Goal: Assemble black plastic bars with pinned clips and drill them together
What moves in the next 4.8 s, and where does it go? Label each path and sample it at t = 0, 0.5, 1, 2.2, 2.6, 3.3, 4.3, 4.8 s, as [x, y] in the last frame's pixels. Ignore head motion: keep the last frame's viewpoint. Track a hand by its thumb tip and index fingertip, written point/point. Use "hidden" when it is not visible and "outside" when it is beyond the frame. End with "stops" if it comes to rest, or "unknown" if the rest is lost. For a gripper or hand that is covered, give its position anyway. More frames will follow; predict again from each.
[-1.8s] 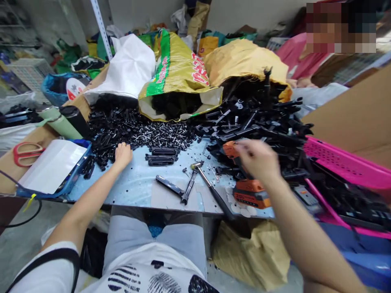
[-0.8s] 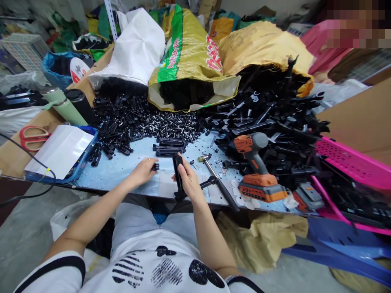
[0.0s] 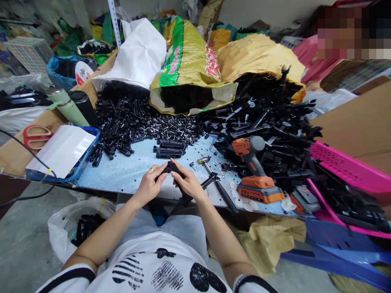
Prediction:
black bar with hinged forked arm: [182, 184] [184, 181] [189, 180] [177, 190] [177, 191] [177, 186] [175, 189] [181, 196]
small black plastic clip: [164, 170] [163, 172] [165, 172] [162, 188] [160, 185] [160, 182] [161, 180] hidden
left hand: [165, 173]/[169, 163] [165, 175]/[169, 166] [165, 174]/[171, 166] [161, 180]/[156, 171] [164, 185]/[159, 174] [165, 186]/[158, 174] [164, 187]/[162, 190] [175, 195]/[178, 187]
right hand: [172, 173]/[170, 159] [174, 174]/[171, 158] [176, 175]/[170, 160] [200, 129]/[202, 126] [193, 138]/[193, 136] [156, 166]/[165, 172] [168, 182]/[164, 172] [193, 197]/[196, 189]

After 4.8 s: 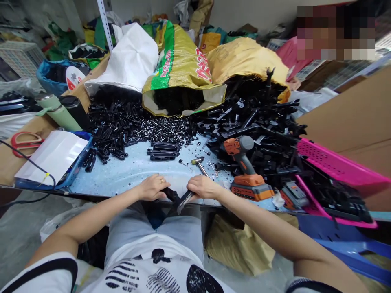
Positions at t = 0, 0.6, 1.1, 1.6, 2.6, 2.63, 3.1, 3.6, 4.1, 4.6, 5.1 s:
black bar with hinged forked arm: [175, 198] [170, 201] [176, 243] [180, 200] [163, 164] stops
black plastic bar: hidden hidden hidden hidden hidden hidden [176, 133] [183, 183] stops
left hand: [168, 197]/[171, 189] [152, 187]/[168, 197] [162, 222]/[155, 219] [174, 209]/[176, 185] [138, 140]/[135, 134] [136, 138]/[132, 132] [128, 127]/[126, 125] [147, 172]/[152, 176] [151, 186]/[152, 179] stops
right hand: [186, 198]/[190, 190] [189, 211]/[190, 203] [202, 246]/[196, 228] [172, 176]/[167, 169] [169, 111]/[174, 108] [169, 110]/[173, 107] [172, 147]/[175, 145] [188, 189]/[191, 182] [185, 189]/[190, 181] [182, 187]/[186, 178] [183, 186]/[187, 178]

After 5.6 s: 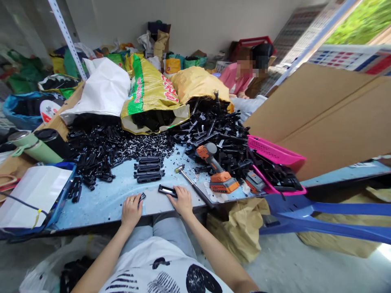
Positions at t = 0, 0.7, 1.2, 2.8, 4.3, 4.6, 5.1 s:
black plastic bar: [168, 191] [162, 185] [157, 197] [155, 193] [145, 195] [152, 192] [152, 192]
small black plastic clip: [142, 198] [144, 194] [140, 191] hidden [131, 199] [146, 204] [146, 204]
black forked plastic arm: hidden hidden hidden [175, 148] [162, 194] [170, 193] [173, 193]
left hand: [141, 200]/[141, 194] [144, 195]/[146, 188] [141, 191]/[142, 184] [149, 194]/[156, 188] [159, 200]/[155, 191] [157, 163]/[156, 159] [151, 143]/[151, 142]
right hand: [169, 194]/[173, 187] [161, 189]/[160, 181] [152, 197]/[150, 189] [171, 140]/[171, 142] [163, 195]/[165, 192] [171, 196]/[172, 192] [170, 152]/[171, 151]

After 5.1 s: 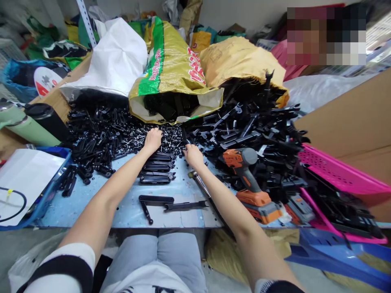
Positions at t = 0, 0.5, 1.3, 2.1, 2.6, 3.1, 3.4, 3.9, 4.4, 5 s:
black plastic bar: [156, 199] [156, 199] [155, 202] [158, 202] [157, 224] outside [162, 202] [148, 209] stops
black forked plastic arm: [186, 206] [186, 206] [186, 206] [178, 207] [178, 231] [198, 286] [168, 201] [162, 195] stops
black plastic bar: hidden hidden hidden hidden hidden hidden hidden hidden [189, 133] [180, 206]
left hand: [162, 136]/[163, 134] [133, 191]/[139, 184] [139, 200]/[144, 193] [159, 213]/[161, 197] [160, 216]/[151, 218] outside/[187, 247] [169, 204]/[167, 191] [124, 174]/[120, 164] [116, 147]/[115, 147] [161, 211]/[161, 207]
right hand: [184, 151]/[186, 149] [184, 157]/[183, 149] [174, 201]/[171, 199] [177, 211]/[187, 205] [184, 235]/[191, 227] [184, 234]/[167, 217] [184, 143]/[188, 140] [184, 147]/[189, 146] [184, 140]/[186, 136] [184, 214]/[189, 198]

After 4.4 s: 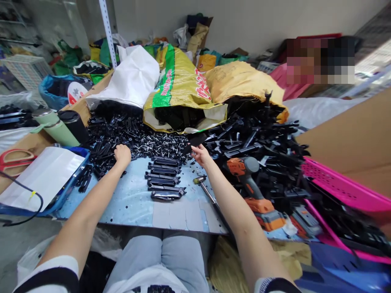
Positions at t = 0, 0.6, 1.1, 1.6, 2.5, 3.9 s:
black plastic bar: [197, 141] [186, 206] [175, 211] [180, 208] [181, 199] [165, 200]
small black plastic clip: hidden [167, 208] [163, 204] [165, 202] [167, 199] hidden
left hand: [130, 149]/[128, 149] [169, 210]/[169, 206] [165, 209]/[167, 196] [166, 208]/[169, 193] [168, 206]/[171, 193] unknown
right hand: [192, 147]/[193, 143] [190, 214]/[195, 200] [174, 206]/[170, 195] [176, 209]/[173, 191] [177, 210]/[175, 188] [166, 192]/[164, 176]

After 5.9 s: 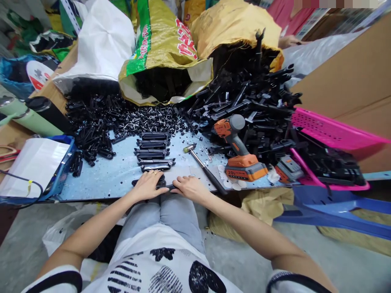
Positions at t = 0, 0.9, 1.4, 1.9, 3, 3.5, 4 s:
small black plastic clip: [136, 183] [133, 185] [147, 189] [147, 189] [145, 189] hidden hidden
left hand: [166, 188]/[164, 176] [164, 190]/[159, 178] [151, 126]/[153, 122] [148, 121]/[148, 121] [132, 176]/[135, 177] [144, 177]/[142, 176] [149, 187]/[152, 181]
right hand: [172, 191]/[176, 186] [168, 187]/[173, 182] [178, 178]/[178, 171] [180, 122]/[180, 119] [167, 139]/[169, 137] [172, 177]/[172, 177] [170, 181]/[169, 177]

